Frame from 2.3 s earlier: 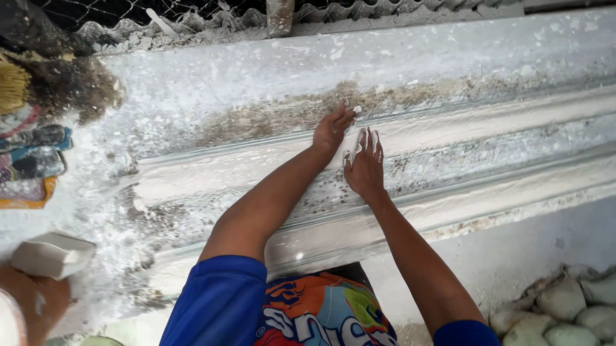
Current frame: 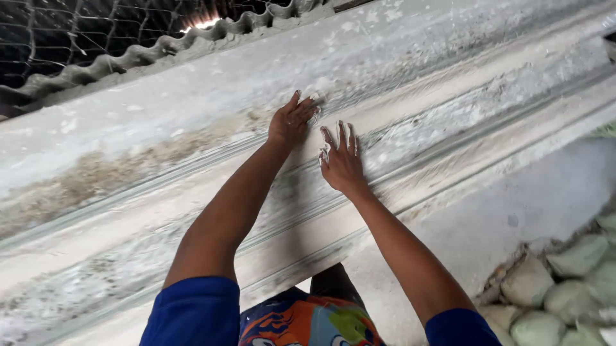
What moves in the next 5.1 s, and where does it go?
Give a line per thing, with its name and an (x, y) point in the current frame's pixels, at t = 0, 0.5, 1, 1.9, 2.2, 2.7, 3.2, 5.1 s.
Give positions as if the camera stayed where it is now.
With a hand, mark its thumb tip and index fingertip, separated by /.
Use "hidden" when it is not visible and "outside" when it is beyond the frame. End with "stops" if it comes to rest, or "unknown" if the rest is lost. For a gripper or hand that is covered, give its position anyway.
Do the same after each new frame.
left hand: (298, 98)/(312, 101) (328, 91)/(333, 85) (341, 100)/(341, 91) (292, 134)/(292, 128) (280, 133)/(281, 127) (358, 101)/(363, 93) (389, 88)/(389, 89) (518, 81)/(516, 78)
right hand: (325, 158)/(326, 130) (396, 131)/(399, 103) (423, 123)/(420, 105) (366, 128)/(357, 106) (357, 129)/(351, 105) (406, 109)/(409, 80) (410, 112)/(412, 89) (498, 98)/(512, 79)

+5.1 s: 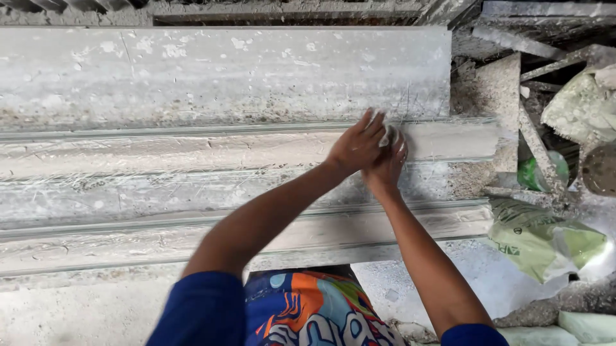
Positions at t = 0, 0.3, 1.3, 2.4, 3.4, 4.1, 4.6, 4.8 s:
left hand: (374, 141)/(376, 135) (299, 141)/(301, 133) (451, 147)/(470, 121) (429, 153)/(426, 150) (490, 144)/(488, 143) (480, 158)/(469, 156) (485, 171)/(477, 171) (481, 164)/(474, 165)
right hand: (356, 153)/(384, 133) (347, 164)/(356, 141) (490, 153)/(502, 131) (469, 149)/(469, 122) (518, 147)/(518, 138) (471, 138)/(480, 125) (474, 142)/(479, 118) (475, 144)/(475, 117)

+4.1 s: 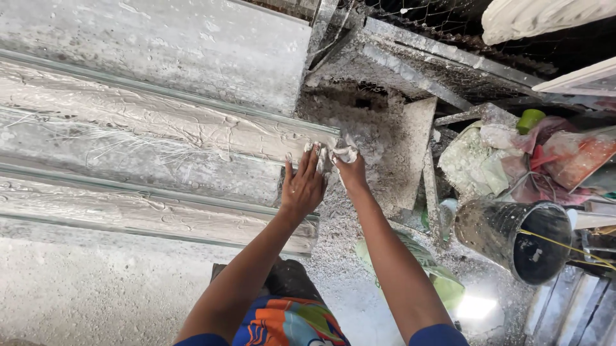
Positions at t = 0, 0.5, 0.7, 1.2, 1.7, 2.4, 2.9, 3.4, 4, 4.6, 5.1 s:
left hand: (320, 177)/(316, 173) (326, 191)/(322, 190) (325, 184)/(322, 184) (303, 193)/(304, 192) (236, 182)/(235, 176) (62, 137)/(70, 135) outside outside outside outside outside
right hand: (331, 157)/(345, 147) (330, 162)/(341, 139) (329, 163)/(335, 136) (328, 172)/(311, 145) (236, 160)/(214, 140) (75, 121)/(30, 99) outside (14, 81)/outside outside outside outside

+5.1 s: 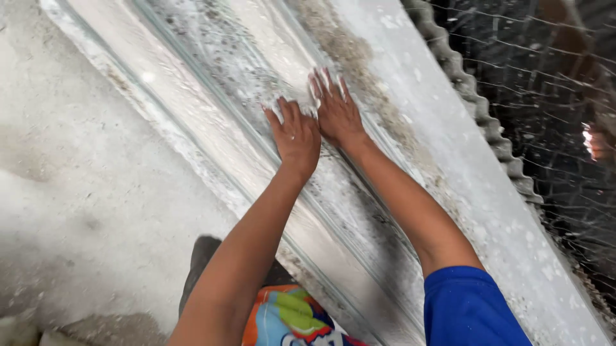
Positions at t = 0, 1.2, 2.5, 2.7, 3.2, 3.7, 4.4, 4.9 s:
left hand: (311, 123)/(300, 120) outside (262, 221)/(260, 214) (315, 293)/(315, 285) outside outside outside outside
right hand: (319, 116)/(311, 76) outside (341, 200)/(369, 185) (393, 260)/(418, 247) (472, 342)/(491, 328) outside outside outside

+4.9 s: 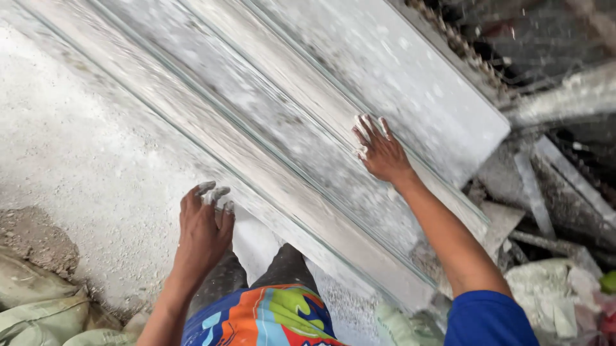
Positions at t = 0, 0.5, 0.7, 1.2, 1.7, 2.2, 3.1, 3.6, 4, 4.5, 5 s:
left hand: (228, 208)/(226, 190) (31, 83)/(18, 47) outside outside outside outside outside outside outside outside outside
right hand: (360, 154)/(353, 126) (234, 13)/outside outside outside outside outside outside outside outside outside outside

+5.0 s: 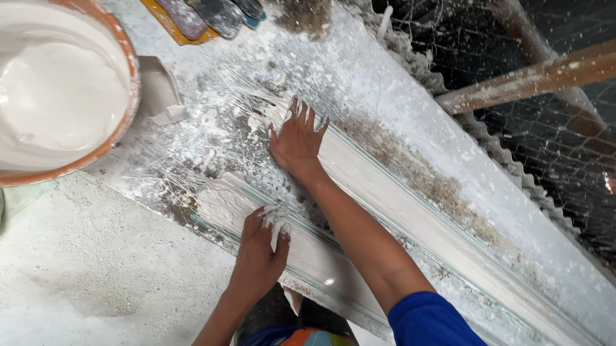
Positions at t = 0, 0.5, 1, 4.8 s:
left hand: (285, 239)/(286, 216) (299, 232)/(303, 212) (352, 240)/(348, 230) (428, 285)/(439, 277)
right hand: (273, 127)/(296, 123) (427, 233)/(430, 249) (487, 228)/(469, 229) outside

